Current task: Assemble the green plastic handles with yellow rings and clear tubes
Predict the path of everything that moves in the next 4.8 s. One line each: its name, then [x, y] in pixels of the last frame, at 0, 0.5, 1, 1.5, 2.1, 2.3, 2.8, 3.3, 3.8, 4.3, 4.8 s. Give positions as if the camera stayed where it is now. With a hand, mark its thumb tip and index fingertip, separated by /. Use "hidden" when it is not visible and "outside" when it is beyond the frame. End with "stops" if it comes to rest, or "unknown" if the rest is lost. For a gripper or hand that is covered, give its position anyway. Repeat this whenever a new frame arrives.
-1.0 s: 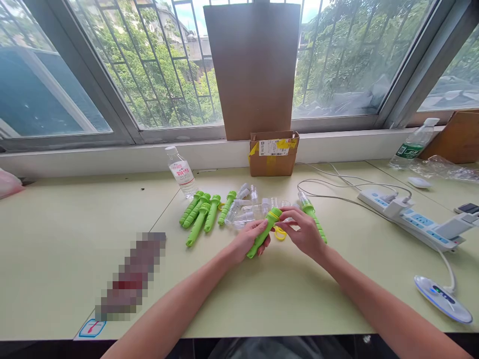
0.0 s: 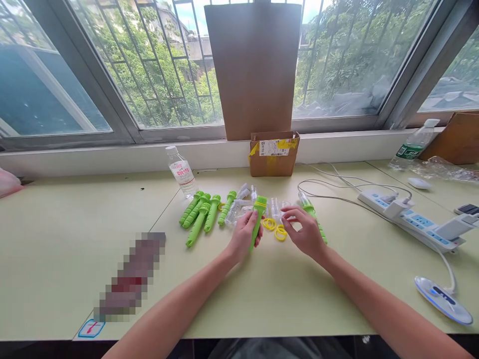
green plastic handle: [256, 222] [244, 213] [253, 216] [258, 218] [258, 219] [258, 219] [269, 226] stops
yellow ring: [260, 206] [245, 200] [256, 205] [262, 208] [262, 210] [263, 211] [280, 218] [280, 222] stops
small white insert with red mark: [266, 205] [266, 205] [266, 205] [269, 202] [273, 199] [274, 198] [295, 207] [293, 210] [290, 211] stops
left hand: [259, 211]/[264, 220] [246, 204]/[248, 215] [256, 211]/[256, 222] [262, 216]/[261, 227] [262, 216]/[261, 227] [262, 217]/[262, 228] [273, 229]/[270, 230] [274, 233]/[270, 228] [273, 233]/[269, 230] stops
right hand: [284, 219]/[283, 220] [276, 224]/[272, 228] [281, 219]/[277, 222] [272, 219]/[270, 203] [267, 212]/[260, 198] [268, 205]/[267, 192] [306, 195]/[287, 204] [305, 198]/[285, 207] [298, 202]/[281, 209] [297, 200]/[282, 207] [306, 196]/[283, 204]

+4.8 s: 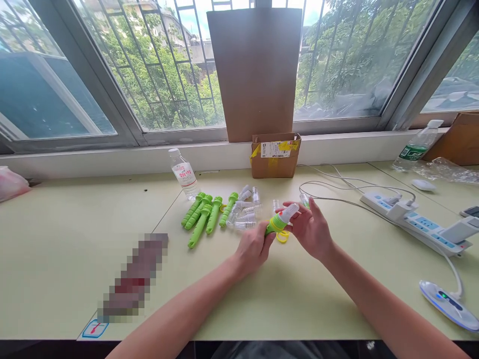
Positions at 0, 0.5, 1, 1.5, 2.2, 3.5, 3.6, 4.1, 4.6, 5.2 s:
green plastic handle: [269, 228] [266, 225] [267, 225] [267, 225] [273, 231] [267, 218] [262, 212] [264, 215] [263, 214] [261, 222]
small white insert with red mark: [289, 212] [277, 206] [279, 207] [280, 207] [296, 221] hidden hidden hidden hidden hidden
clear plastic tube: hidden [286, 216] [286, 216] [290, 215] [306, 217] [290, 227] [290, 225] [293, 227] [292, 227] [287, 232]
left hand: [272, 234]/[273, 232] [269, 229]/[270, 232] [269, 229]/[269, 233] [270, 230]/[270, 233] [276, 238]/[277, 230] [265, 227]/[262, 209] [258, 217]/[248, 197] [252, 205]/[250, 211] [252, 207]/[250, 207] [256, 209]/[245, 218]
right hand: [308, 198]/[285, 205] [283, 220]/[280, 212] [289, 221]/[280, 213] [289, 213]/[283, 208] [307, 210]/[303, 211] [277, 228]/[276, 217] [279, 225]/[279, 214] [282, 226]/[280, 215] [280, 227]/[280, 217] [279, 229]/[279, 221]

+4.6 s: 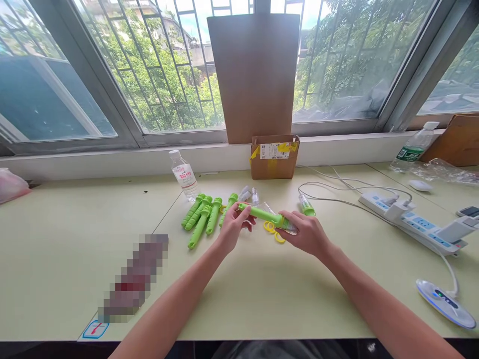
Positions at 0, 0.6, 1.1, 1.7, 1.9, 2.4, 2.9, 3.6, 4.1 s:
green plastic handle: [262, 214] [260, 223] [264, 227] [262, 230] [262, 229] [264, 233] [259, 237] [259, 235] [266, 237]
clear plastic tube: [291, 227] [286, 232] [286, 234] [286, 236] [285, 233] [284, 237] hidden hidden [287, 238]
left hand: [252, 208]/[250, 207] [255, 210]/[244, 219] [260, 230]/[249, 227] [259, 230]/[247, 229] [250, 227]/[248, 229] [246, 228]/[249, 230] [254, 241]/[250, 247] [254, 238]/[251, 242] [251, 230]/[254, 232]
right hand: [279, 228]/[279, 217] [278, 230]/[278, 222] [283, 226]/[278, 221] [274, 240]/[275, 230] [276, 234]/[275, 226] [273, 243]/[278, 240] [282, 230]/[274, 230] [279, 232]/[272, 229] [273, 250]/[285, 251]

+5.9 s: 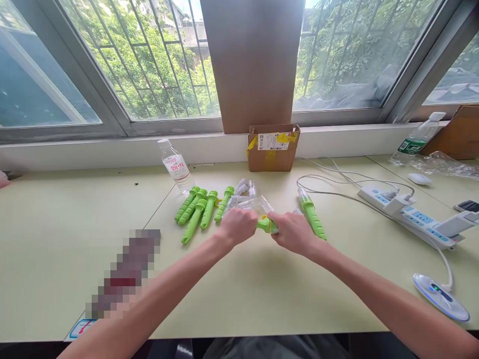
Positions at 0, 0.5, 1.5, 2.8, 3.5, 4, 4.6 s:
green plastic handle: [262, 223] [260, 213] [335, 224] stops
clear plastic tube: hidden [290, 198] [317, 194] [314, 196] stops
green plastic handle: [224, 203] [224, 203] [224, 203] [226, 198] [221, 200] [225, 190] [254, 214]
yellow ring: hidden [279, 227] [279, 227] [279, 227] [279, 227] [279, 227] [284, 214]
left hand: [246, 222]/[248, 225] [258, 214]/[255, 218] [268, 249]/[260, 254] [224, 207]/[219, 209] [221, 207]/[219, 203] [200, 192]/[198, 186] [222, 206]/[224, 203]
right hand: [281, 231]/[276, 228] [283, 215]/[278, 202] [318, 205]/[321, 202] [330, 195]/[343, 216] [291, 220]/[291, 224] [280, 229]/[282, 235] [289, 225]/[281, 219]

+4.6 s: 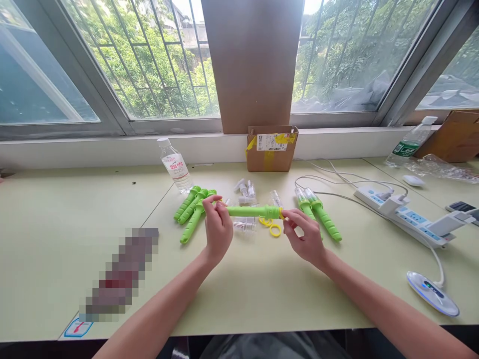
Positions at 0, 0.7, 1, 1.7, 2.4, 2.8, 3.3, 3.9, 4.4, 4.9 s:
green plastic handle: [252, 211] [263, 224] stops
yellow ring: [281, 212] [284, 215] [280, 216] [279, 220] [279, 223] stops
left hand: [220, 204]/[222, 201] [263, 233]/[255, 236] [252, 232]/[252, 233] [252, 233]/[255, 230] [250, 235]/[256, 232] [250, 235]/[259, 228] stops
right hand: [286, 223]/[279, 218] [282, 223]/[280, 217] [278, 225]/[279, 223] [279, 226]/[282, 227] stops

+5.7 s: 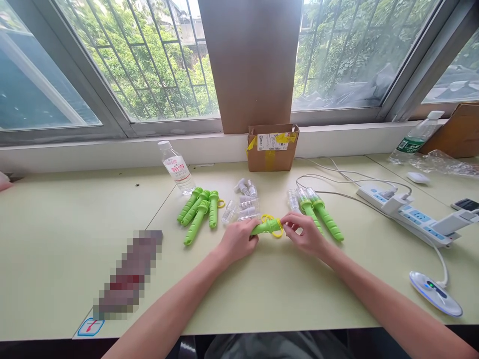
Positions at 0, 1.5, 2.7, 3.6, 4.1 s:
left hand: [252, 236]/[261, 227] [252, 236]/[260, 230] [263, 236]/[265, 232] [275, 239]/[270, 234] [275, 237]/[270, 235]

